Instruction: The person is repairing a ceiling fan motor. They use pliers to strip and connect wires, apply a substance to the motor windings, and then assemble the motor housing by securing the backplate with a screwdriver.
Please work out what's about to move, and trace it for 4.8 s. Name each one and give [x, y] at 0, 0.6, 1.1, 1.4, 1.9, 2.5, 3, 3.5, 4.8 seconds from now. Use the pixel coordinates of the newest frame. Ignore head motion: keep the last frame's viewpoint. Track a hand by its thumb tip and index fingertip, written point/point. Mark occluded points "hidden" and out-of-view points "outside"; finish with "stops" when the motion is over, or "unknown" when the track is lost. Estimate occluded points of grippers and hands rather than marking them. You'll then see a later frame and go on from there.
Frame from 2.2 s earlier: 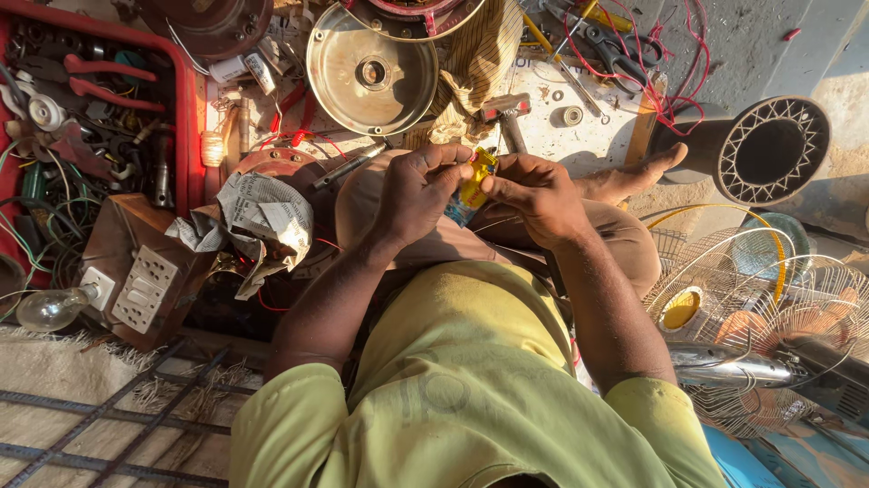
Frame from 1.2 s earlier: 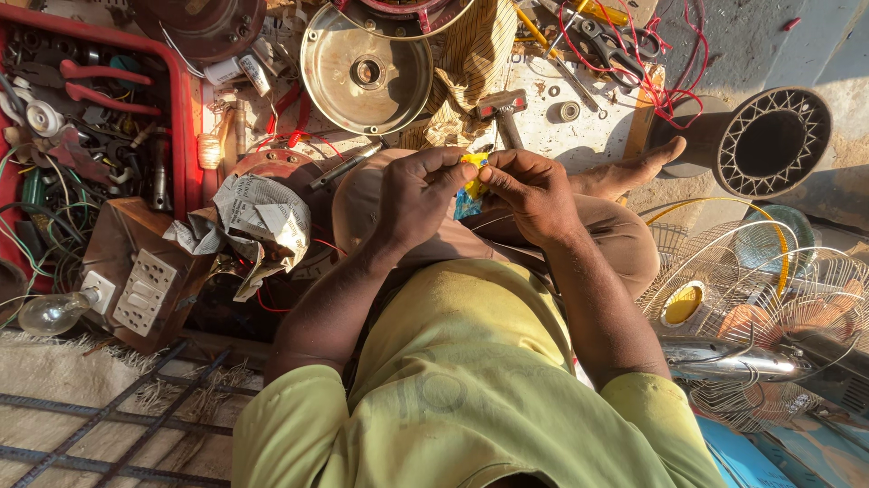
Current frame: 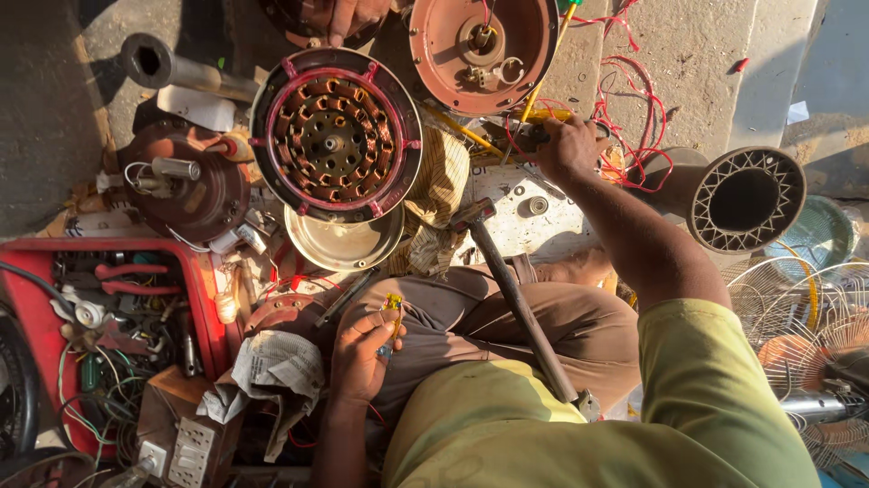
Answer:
yellow and blue glue packet: [391, 319] [424, 251] [605, 216] [526, 174] [498, 168] [476, 231] [541, 217] [557, 228] [583, 251]
black-handled scissors: [532, 136] [643, 163] [583, 262] [569, 240] [543, 241] [631, 275] [572, 300] [580, 302] [578, 291]
tangled red wire: [633, 133] [594, 150] [614, 114] [533, 274] [545, 261] [556, 254] [528, 277] [531, 274] [528, 270]
left hand: [387, 326]/[395, 316] [441, 269]/[439, 253] [618, 272]/[600, 238] [540, 206]/[532, 192] [508, 203]/[500, 197] [488, 242]/[481, 200] [544, 225]/[552, 215] [570, 240]/[560, 225] [579, 263]/[575, 246]
right hand: [539, 147]/[540, 120] [643, 182]/[644, 164] [613, 247]/[599, 220] [614, 257]/[629, 236] [645, 247]/[655, 230] [589, 319]/[587, 282] [547, 356]/[552, 303] [560, 363]/[554, 306] [551, 356]/[554, 320]

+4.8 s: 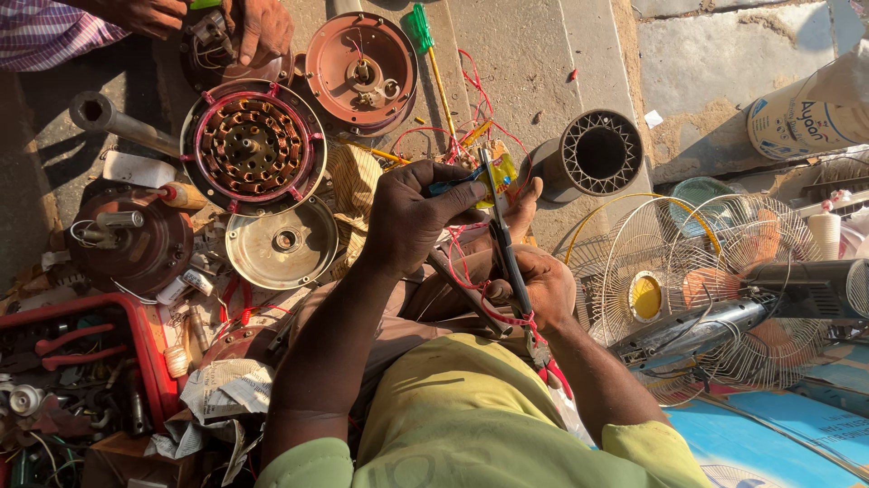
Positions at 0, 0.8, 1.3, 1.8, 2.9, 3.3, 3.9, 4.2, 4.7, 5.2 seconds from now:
yellow and blue glue packet: [478, 182] [425, 196] [430, 241] [394, 284] [415, 249] [417, 249] [423, 241] [422, 250] [408, 252] [406, 239]
black-handled scissors: [501, 233] [508, 179] [489, 189] stops
tangled red wire: [464, 237] [465, 200] [460, 187] [448, 178] stops
left hand: [475, 189]/[473, 182] [411, 198]/[408, 192] [419, 241]/[416, 231] [407, 267]/[408, 260] [394, 248]/[396, 243] [389, 241]/[394, 234] [389, 239]/[386, 233] [417, 257]/[421, 249] [400, 255]/[403, 248] [406, 260]/[407, 248]
right hand: [492, 293]/[498, 275] [511, 209]/[531, 221] [482, 209]/[489, 211] [552, 151]/[558, 157] [427, 256]/[427, 239] [438, 256]/[426, 238] [428, 239]/[424, 242] [426, 252]/[424, 259] [422, 252]/[422, 259] [421, 260]/[428, 262]

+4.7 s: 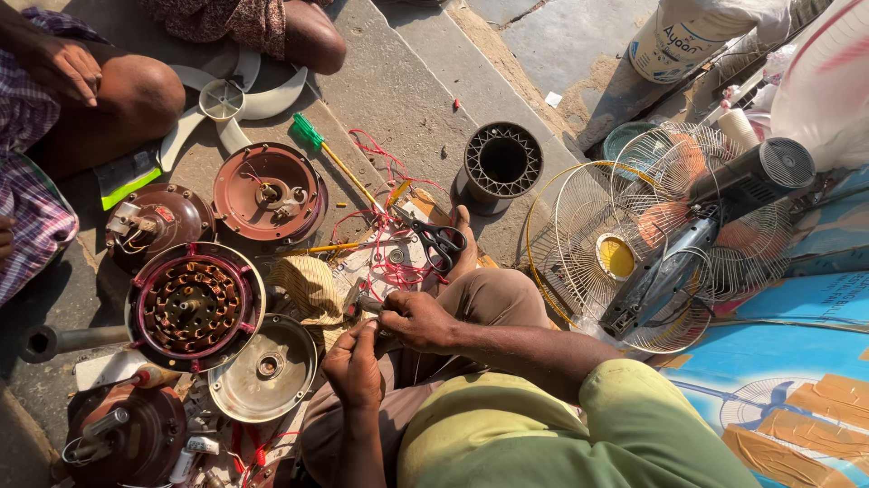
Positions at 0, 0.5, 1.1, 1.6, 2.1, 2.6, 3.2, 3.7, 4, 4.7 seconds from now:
yellow and blue glue packet: [375, 320] [368, 309] [360, 295] [382, 271] hidden hidden hidden hidden hidden hidden
small white glue tube: hidden hidden hidden [348, 297] [344, 311] [352, 322] [394, 274] [398, 245] hidden hidden
left hand: [370, 325]/[370, 318] [375, 328]/[373, 316] [345, 307]/[350, 304] [344, 310]/[336, 303] [319, 328]/[315, 311] [336, 329]/[332, 319] [388, 285]/[383, 290] [396, 259]/[380, 255] [394, 236]/[365, 238] [400, 232]/[386, 235]
right hand: [386, 315]/[391, 320] [388, 323]/[396, 321] [373, 313]/[379, 306] [408, 263]/[408, 264] [390, 291]/[369, 265] [370, 319]/[357, 308] [407, 285]/[395, 278] [404, 269]/[393, 261] [404, 259]/[400, 256] [408, 243]/[399, 238]

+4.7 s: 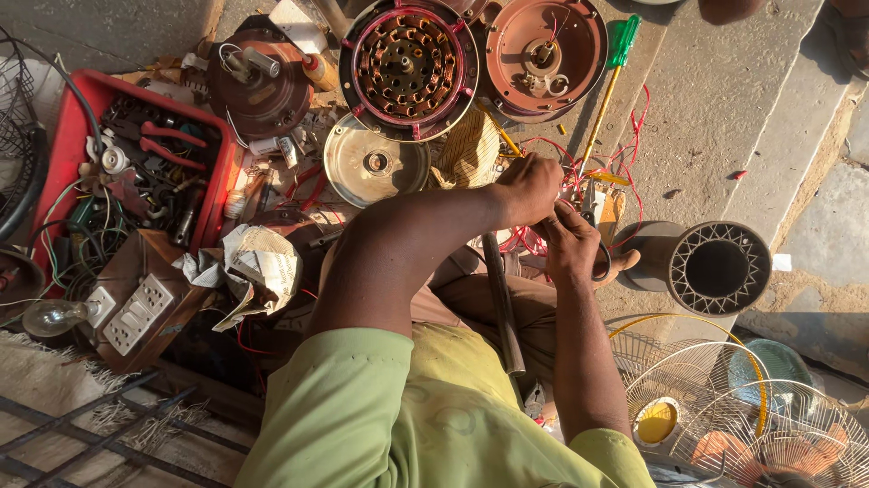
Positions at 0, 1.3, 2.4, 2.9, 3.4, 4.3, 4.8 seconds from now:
small white glue tube: hidden [599, 200] [581, 154] [612, 153] [648, 153] [574, 301] [564, 300]
fan motor with copper windings and red ring: [407, 65] [407, 65] [407, 65] [426, 120] [473, 162] [579, 255] [571, 258]
left hand: [551, 197]/[540, 185] [560, 173]/[559, 180] [357, 120]/[340, 105] unknown
right hand: [548, 211]/[546, 199] [601, 209]/[605, 198] [585, 163]/[586, 154] [496, 70]/[494, 68] [660, 167]/[639, 164] [575, 309]/[583, 301] [563, 303]/[569, 297]

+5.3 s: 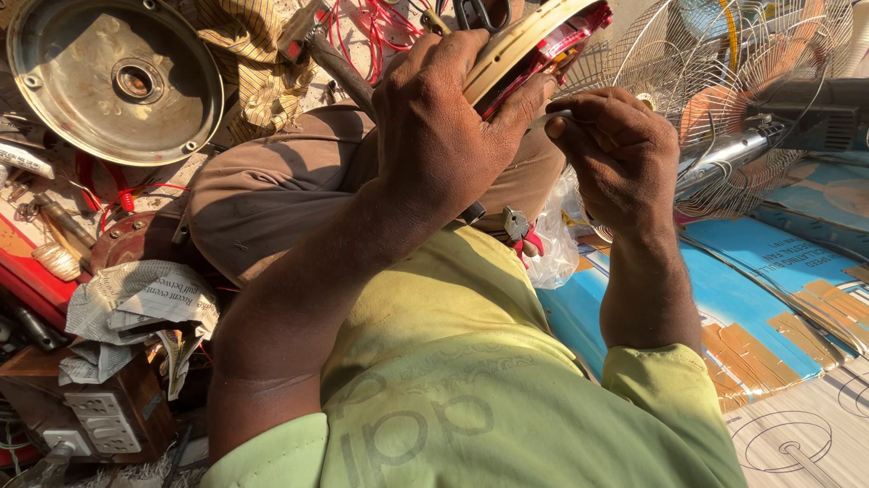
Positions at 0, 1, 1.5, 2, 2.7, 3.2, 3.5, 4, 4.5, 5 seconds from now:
small white glue tube: [557, 114] [567, 109] [553, 110] [551, 113] [553, 115] [580, 101] [531, 104] [519, 73] [414, 78] [432, 81]
fan motor with copper windings and red ring: [538, 57] [537, 56] [532, 58] [532, 58] [533, 59] [549, 47] [465, 88] [397, 81] [379, 127] [376, 138]
left hand: [548, 89]/[488, 36] [544, 105]/[492, 35] [517, 103]/[485, 28] [501, 107]/[474, 18] [535, 109]/[489, 27] [565, 97]/[526, 2] [469, 99]/[438, 20] [346, 97]/[345, 66] [358, 118]/[357, 79] [366, 128]/[368, 91]
right hand: [550, 128]/[552, 111] [556, 121]/[557, 105] [552, 117]/[552, 101] [553, 118]/[553, 102] [554, 123]/[557, 112] [570, 116]/[574, 103] [562, 102]/[548, 83] [538, 94]/[548, 57] [442, 80]/[423, 66] [456, 82]/[446, 69]

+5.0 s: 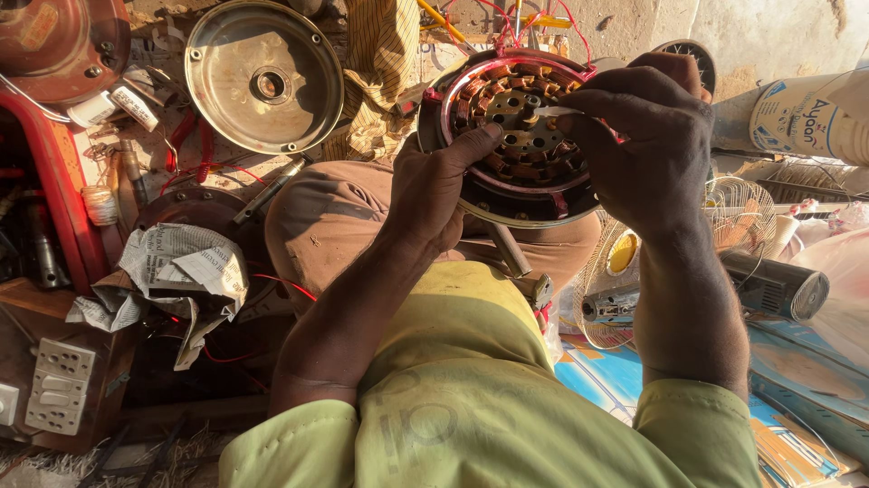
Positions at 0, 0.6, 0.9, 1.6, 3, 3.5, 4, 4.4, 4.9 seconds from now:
small white glue tube: [557, 111] [558, 95] [706, 40] [632, 59] hidden hidden hidden hidden hidden
fan motor with copper windings and red ring: [516, 133] [505, 130] [411, 61] outside outside outside outside outside outside
small steel ball bearing: hidden hidden hidden [493, 91] [493, 91] [523, 87] [556, 83] [482, 35] outside
left hand: [490, 133]/[490, 112] [476, 138]/[473, 111] [340, 107]/[352, 57] outside outside outside outside [251, 4]/outside [278, 57]/[251, 25]
right hand: [572, 117]/[574, 105] [586, 111]/[590, 91] [711, 56]/[693, 65] [638, 71]/[629, 68] outside [490, 73]/[483, 54] [547, 45]/[551, 28] [554, 38]/[565, 4] outside

